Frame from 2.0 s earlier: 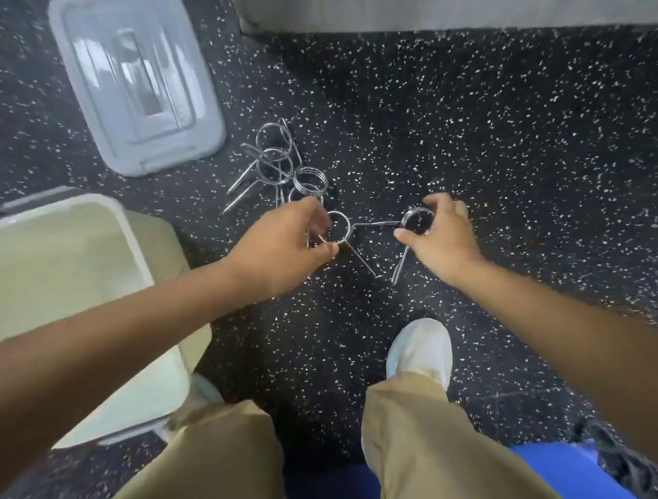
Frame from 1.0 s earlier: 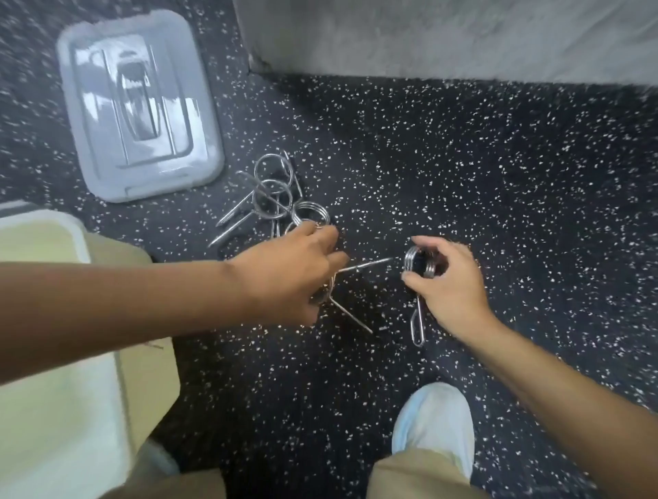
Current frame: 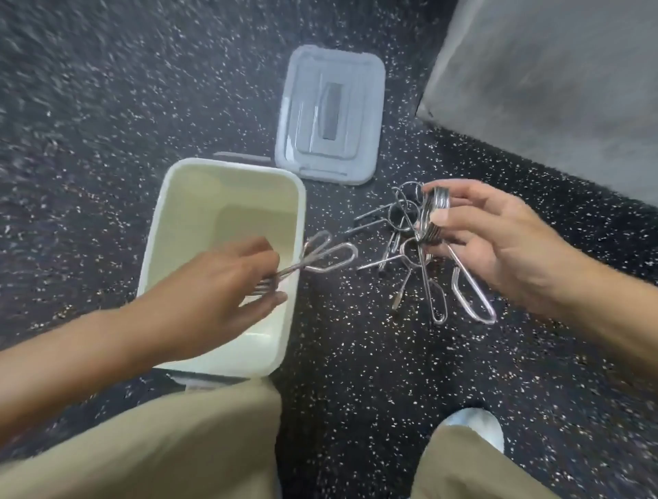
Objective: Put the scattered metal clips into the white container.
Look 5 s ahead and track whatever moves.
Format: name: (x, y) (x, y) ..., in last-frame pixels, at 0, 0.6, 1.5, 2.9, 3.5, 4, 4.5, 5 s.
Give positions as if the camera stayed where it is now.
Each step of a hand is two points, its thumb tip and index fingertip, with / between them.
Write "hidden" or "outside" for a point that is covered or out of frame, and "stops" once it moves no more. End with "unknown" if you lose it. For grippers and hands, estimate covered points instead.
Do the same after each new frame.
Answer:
metal spring clip: (443, 243) (345, 239) (192, 199) hidden (249, 239) stops
metal spring clip: (293, 269) (241, 292) (239, 303) stops
metal spring clip: (425, 236) (425, 236) (425, 236) (425, 236) (422, 237) (437, 231) (490, 224) (498, 200)
metal spring clip: (410, 256) (410, 256) (410, 256) (410, 256) (410, 256) (413, 256) (422, 263) (410, 242)
left hand: (284, 294)/(265, 295) (208, 300)/(214, 298) (225, 307)/(203, 313) (363, 214)/(344, 216) (400, 234)/(387, 230) (390, 265)/(403, 258) (411, 266)/(419, 262) (418, 246)/(406, 243)
right hand: (437, 222)/(420, 194) (336, 220)/(329, 190) (192, 209)/(195, 201) (451, 184)/(452, 191) (417, 217)/(425, 233) (438, 227)/(432, 237) (495, 231)/(495, 260) (505, 217)/(497, 220)

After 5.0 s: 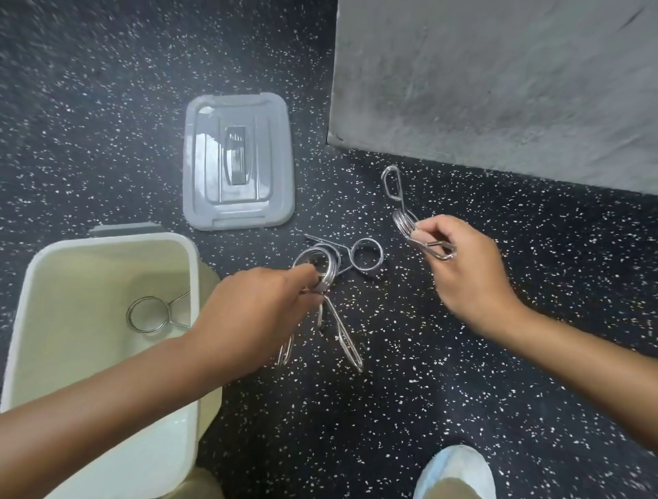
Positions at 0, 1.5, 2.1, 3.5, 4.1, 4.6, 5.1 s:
metal spring clip: (408, 218) (250, 266) (124, 292) (152, 304) stops
metal spring clip: (318, 286) (146, 372) (98, 383) stops
metal spring clip: (311, 262) (311, 262) (311, 262) (311, 262) (311, 262) (328, 261) (322, 263)
left hand: (324, 290)/(313, 288) (145, 392)/(146, 394) (95, 385)/(111, 411) (81, 318)/(94, 347) (270, 275)/(267, 284) (308, 270)/(322, 259) (308, 266)/(319, 266)
right hand: (418, 235)/(412, 239) (246, 276)/(245, 271) (111, 307)/(105, 297) (146, 244)/(140, 253) (373, 241)/(368, 241) (356, 255)/(359, 262) (358, 255)/(361, 255)

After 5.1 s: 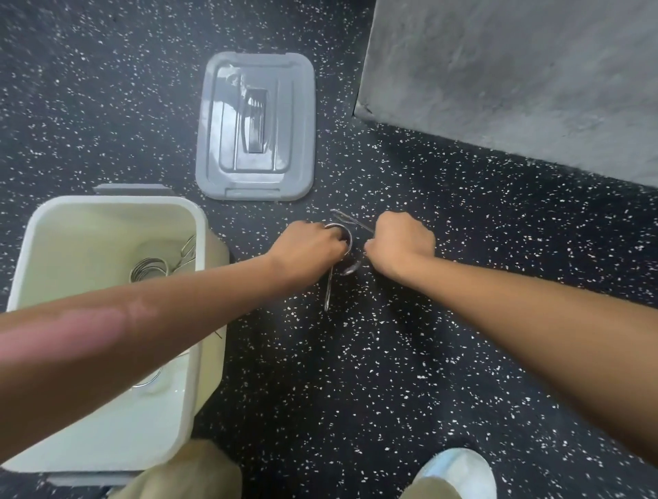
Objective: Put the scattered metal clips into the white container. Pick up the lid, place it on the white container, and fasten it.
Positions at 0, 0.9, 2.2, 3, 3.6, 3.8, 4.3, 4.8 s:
metal spring clip: (337, 245) (187, 255) (143, 330) (86, 336) stops
metal spring clip: (367, 240) (369, 262) (269, 262) (57, 298) (90, 295) (56, 295) stops
left hand: (322, 247)/(334, 247) (183, 255)/(162, 259) (145, 325)/(113, 346) outside (4, 271)/outside (11, 266)/(11, 304) (56, 261)/(46, 296) (49, 265)/(40, 301)
right hand: (377, 239)/(380, 240) (369, 260)/(383, 279) (272, 257)/(290, 269) (94, 280)/(118, 285) (130, 284)/(133, 289) (105, 258)/(116, 254) (218, 127)/(253, 123) (256, 133)/(274, 121)

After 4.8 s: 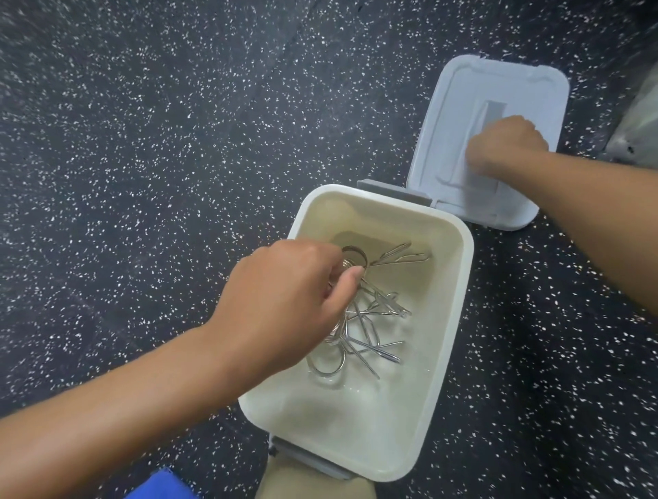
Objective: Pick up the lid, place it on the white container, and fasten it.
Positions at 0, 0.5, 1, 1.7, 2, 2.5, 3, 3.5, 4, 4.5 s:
gray plastic lid: (487, 140) (513, 116) (513, 197) (362, 311) (356, 314) (358, 312) (359, 312) (356, 321) stops
left hand: (362, 262)/(328, 288) (365, 269)/(331, 293) (340, 266)/(310, 295) (285, 297)/(278, 263) (299, 366)/(296, 305) (331, 477)/(347, 353) (301, 448)/(349, 353) (279, 418)/(349, 370) (307, 444)/(349, 375) (335, 439)/(359, 368)
right hand: (490, 151)/(508, 141) (507, 98)/(546, 109) (511, 159)/(556, 179) (348, 305)/(388, 311) (341, 313)/(375, 315) (393, 195)/(416, 176) (389, 178)/(421, 220) (381, 189)/(389, 215) (387, 207)/(388, 205) (417, 215)/(421, 174)

